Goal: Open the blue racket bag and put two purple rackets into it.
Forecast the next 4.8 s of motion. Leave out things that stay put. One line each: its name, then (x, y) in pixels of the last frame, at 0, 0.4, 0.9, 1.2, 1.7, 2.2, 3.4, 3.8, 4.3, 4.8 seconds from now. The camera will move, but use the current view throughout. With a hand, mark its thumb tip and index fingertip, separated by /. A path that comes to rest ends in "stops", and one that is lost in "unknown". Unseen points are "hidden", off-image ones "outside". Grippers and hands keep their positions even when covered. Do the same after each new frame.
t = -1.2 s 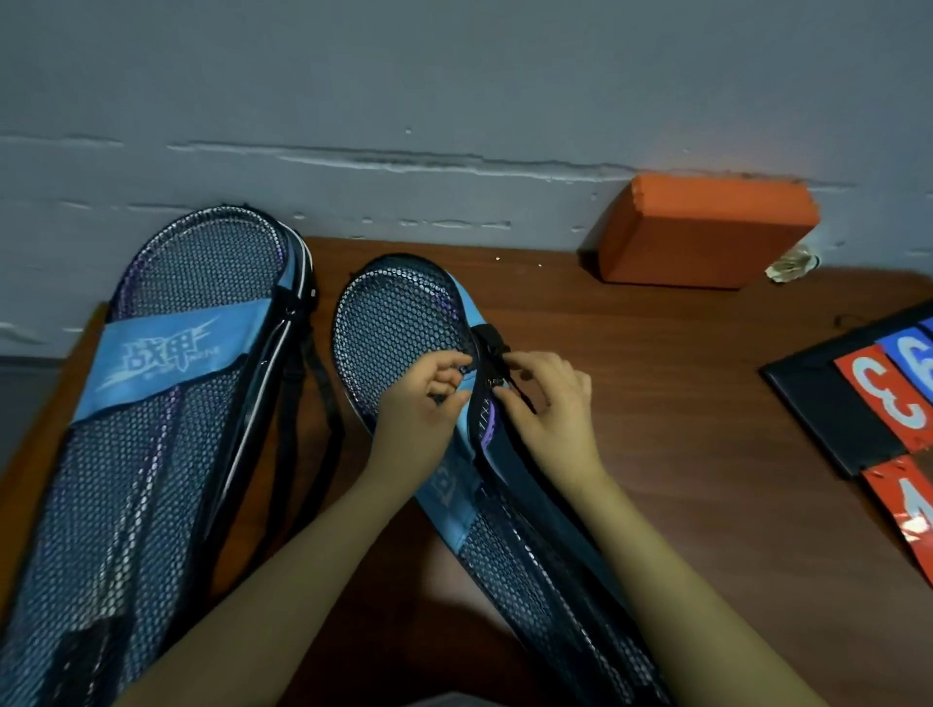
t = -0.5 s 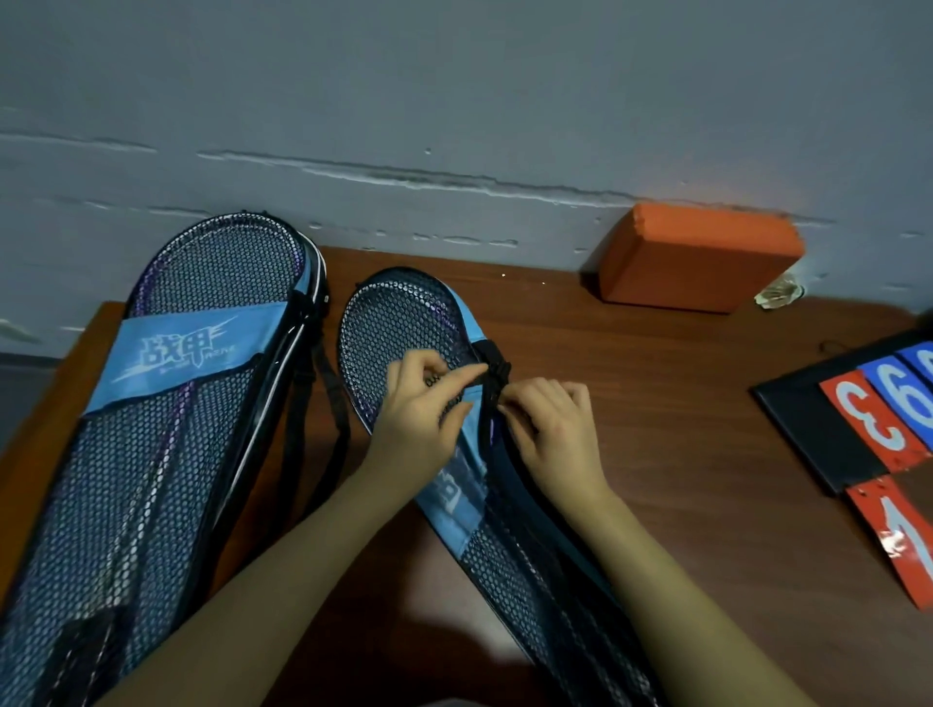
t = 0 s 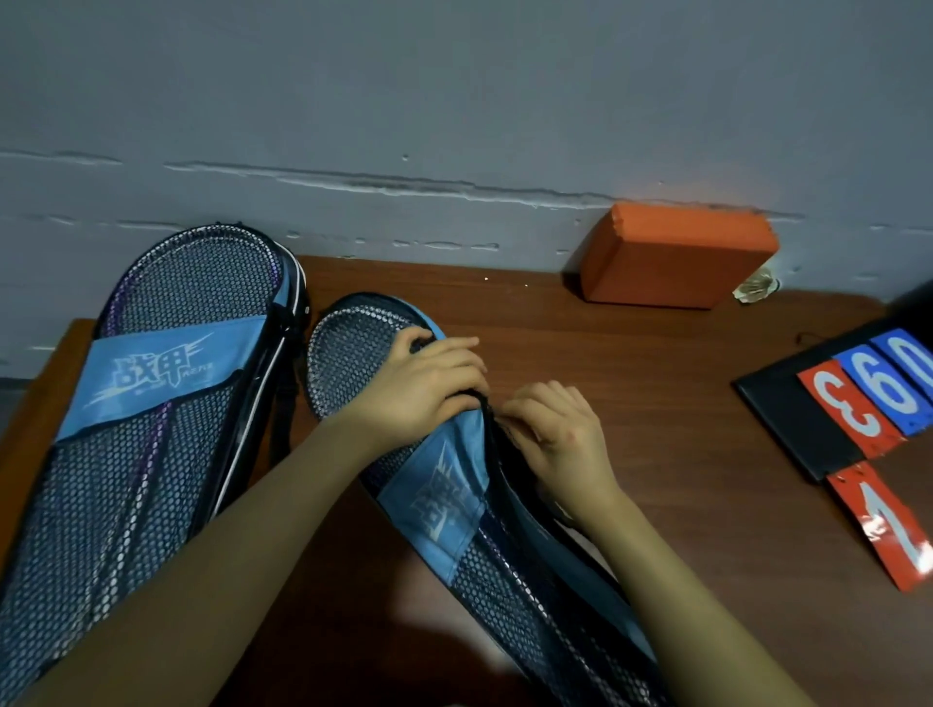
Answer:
blue mesh racket bag with rackets inside: (493, 536) (478, 531) (474, 530) (476, 529) (508, 541) (530, 547) (560, 537) (534, 528) (512, 496) (491, 478)
left hand: (482, 397)/(487, 389) (439, 365)/(442, 365) (514, 452)/(528, 438) (521, 453)/(526, 451) (551, 472)/(545, 455) (623, 523)/(619, 518) (663, 597)/(630, 546) (620, 604)/(579, 541) (571, 576)/(545, 512) (510, 539)/(469, 484)
right hand: (504, 410)/(500, 409) (527, 465)/(529, 466) (545, 483)/(545, 483) (558, 495)/(558, 497) (660, 567)/(664, 571) (702, 605)/(706, 608) (774, 634)/(764, 590) (706, 569)/(690, 538) (664, 565)/(658, 526) (583, 483)/(577, 444)

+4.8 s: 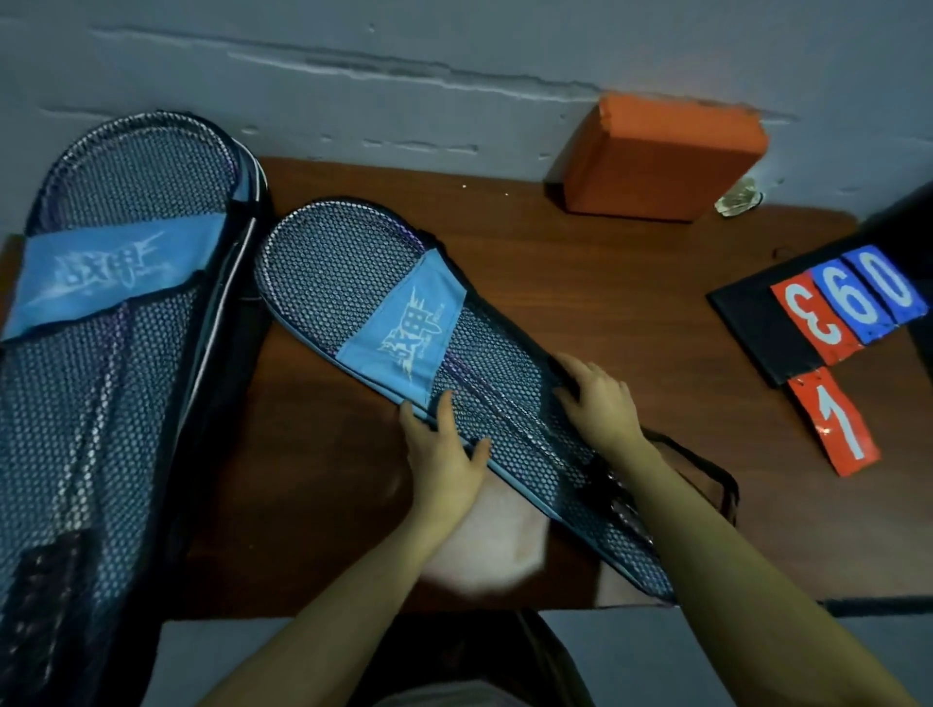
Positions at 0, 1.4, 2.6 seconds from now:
blue mesh racket bag with rackets inside: (469, 382) (271, 521) (50, 442)
left hand: (488, 436)/(447, 386) (206, 478)/(142, 400) outside
right hand: (559, 385)/(555, 349) (317, 465)/(321, 400) (117, 433)/(149, 387)

